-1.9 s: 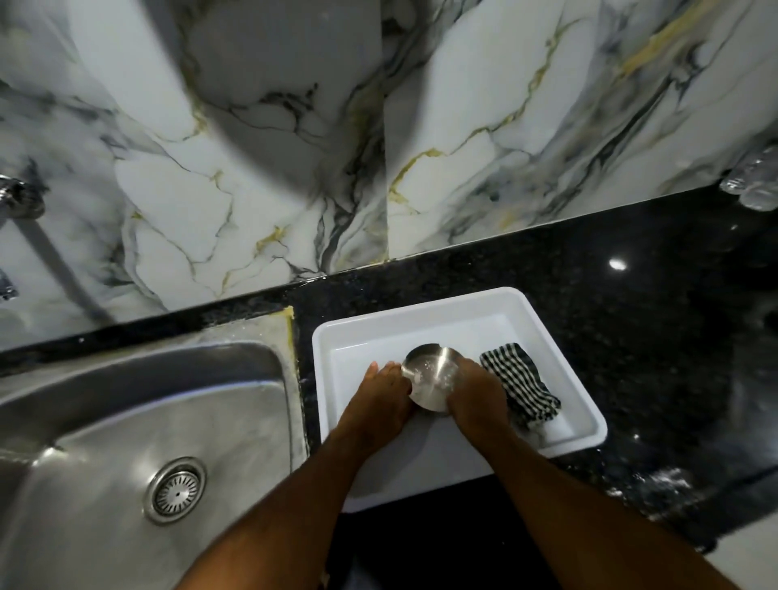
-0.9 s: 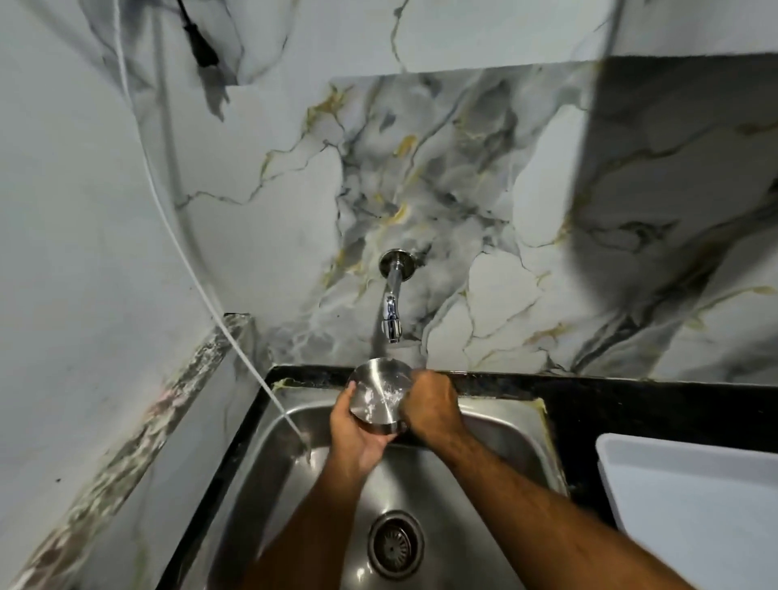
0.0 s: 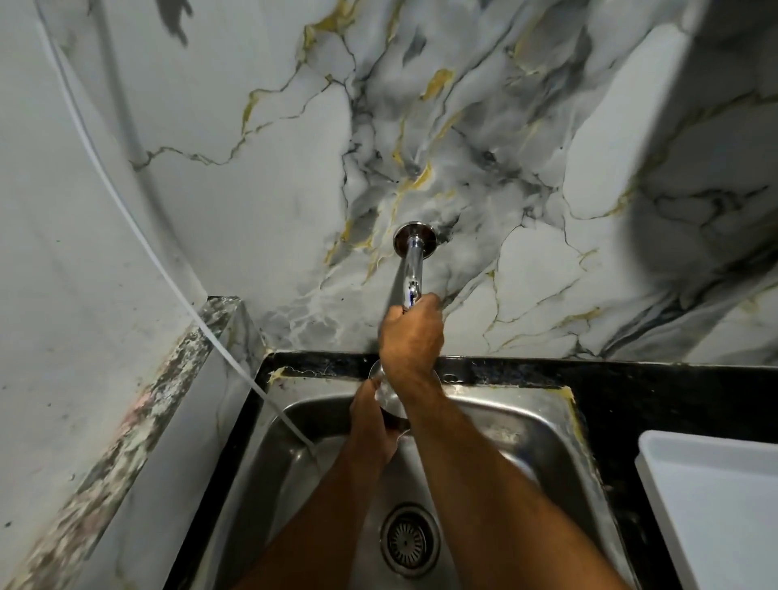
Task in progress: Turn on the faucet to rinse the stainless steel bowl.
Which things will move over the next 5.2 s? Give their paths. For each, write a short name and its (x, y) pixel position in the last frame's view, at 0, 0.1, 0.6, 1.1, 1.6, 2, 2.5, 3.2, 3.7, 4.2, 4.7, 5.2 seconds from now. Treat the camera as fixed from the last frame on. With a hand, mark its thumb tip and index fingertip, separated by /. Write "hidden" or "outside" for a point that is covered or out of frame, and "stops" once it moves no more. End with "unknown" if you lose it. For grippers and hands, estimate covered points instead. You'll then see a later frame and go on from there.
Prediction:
stainless steel bowl: (391, 395) (399, 395) (419, 398) (410, 398) (414, 400) (416, 398) (416, 399) (405, 407) (418, 405) (417, 411) (449, 417) (443, 433)
chrome faucet knob: (412, 305) (413, 306) (410, 315) (413, 320) (414, 322) (412, 320) (412, 317) (411, 310) (412, 317) stops
left hand: (382, 378)/(394, 381) (387, 378)/(396, 382) (393, 385)/(414, 384) (384, 385)/(415, 386) (394, 389)/(411, 386) (393, 388)/(413, 387) (391, 386)/(419, 385) (388, 392)/(416, 386) (396, 391)/(413, 391) (390, 396)/(415, 395) (392, 341)/(399, 341) (414, 318)/(419, 312)
right hand: (398, 301)/(412, 302) (397, 298)/(406, 304) (391, 325)/(403, 319) (420, 324)/(398, 299) (424, 323)/(399, 293) (422, 321)/(410, 317) (406, 321)/(426, 321) (395, 311)/(409, 313) (402, 327)/(429, 299) (442, 377)/(448, 375) (476, 431)/(478, 410) (467, 449)/(474, 419)

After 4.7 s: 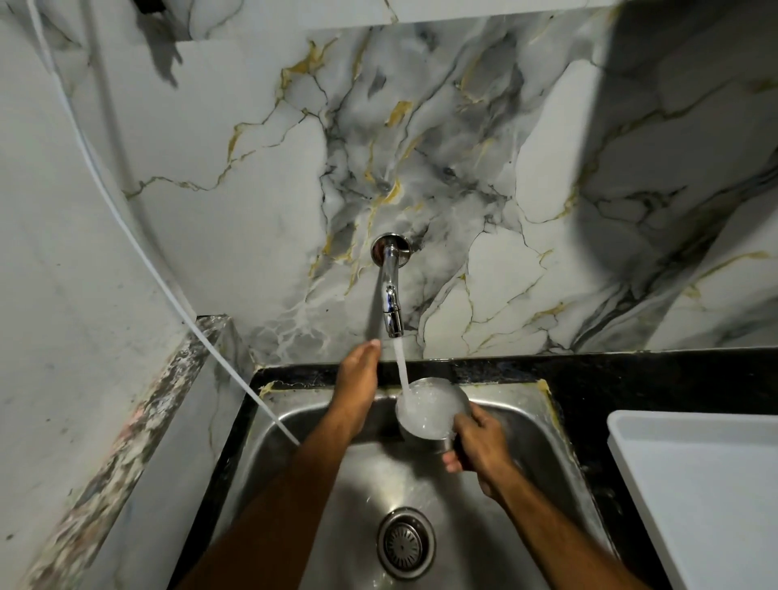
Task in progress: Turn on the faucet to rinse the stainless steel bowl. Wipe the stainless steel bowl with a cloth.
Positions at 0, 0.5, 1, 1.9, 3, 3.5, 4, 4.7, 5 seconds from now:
stainless steel bowl: (433, 412) (428, 427) (450, 394) (467, 429) outside (741, 491) (498, 418) (451, 382) (503, 387)
black and white checkered cloth: hidden hidden hidden outside outside outside (521, 457) (525, 453) (502, 439)
left hand: (374, 341)/(381, 343) (393, 318)/(398, 313) (406, 323)/(400, 314) (424, 407)/(436, 419) outside (716, 481)/(718, 456) (458, 399)/(497, 389) (419, 375)/(468, 363) (473, 374)/(499, 364)
right hand: (457, 422)/(459, 403) (451, 439)/(456, 411) (476, 409)/(458, 357) (501, 451)/(486, 420) outside outside (486, 473)/(454, 399) (472, 404)/(432, 384) (464, 375)/(441, 361)

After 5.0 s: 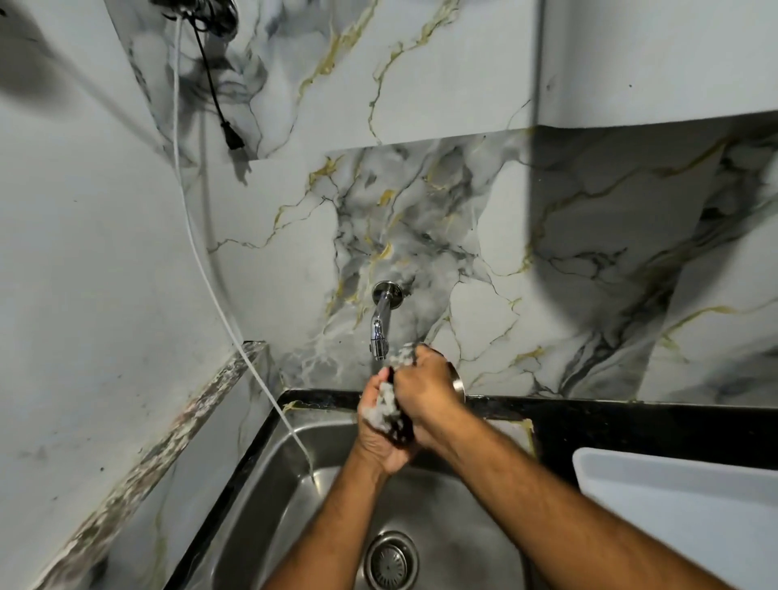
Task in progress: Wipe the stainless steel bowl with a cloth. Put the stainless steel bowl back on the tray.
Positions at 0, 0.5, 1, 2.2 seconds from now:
stainless steel bowl: (425, 387) (394, 399) (404, 400) outside
black and white checkered cloth: (389, 401) (409, 404) (444, 464) outside
left hand: (400, 373)/(429, 372) (365, 374)/(406, 373) (383, 376)/(422, 378) (678, 549)/(675, 580)
right hand: (398, 377)/(384, 365) (433, 405)/(394, 386) (425, 445)/(407, 447) outside

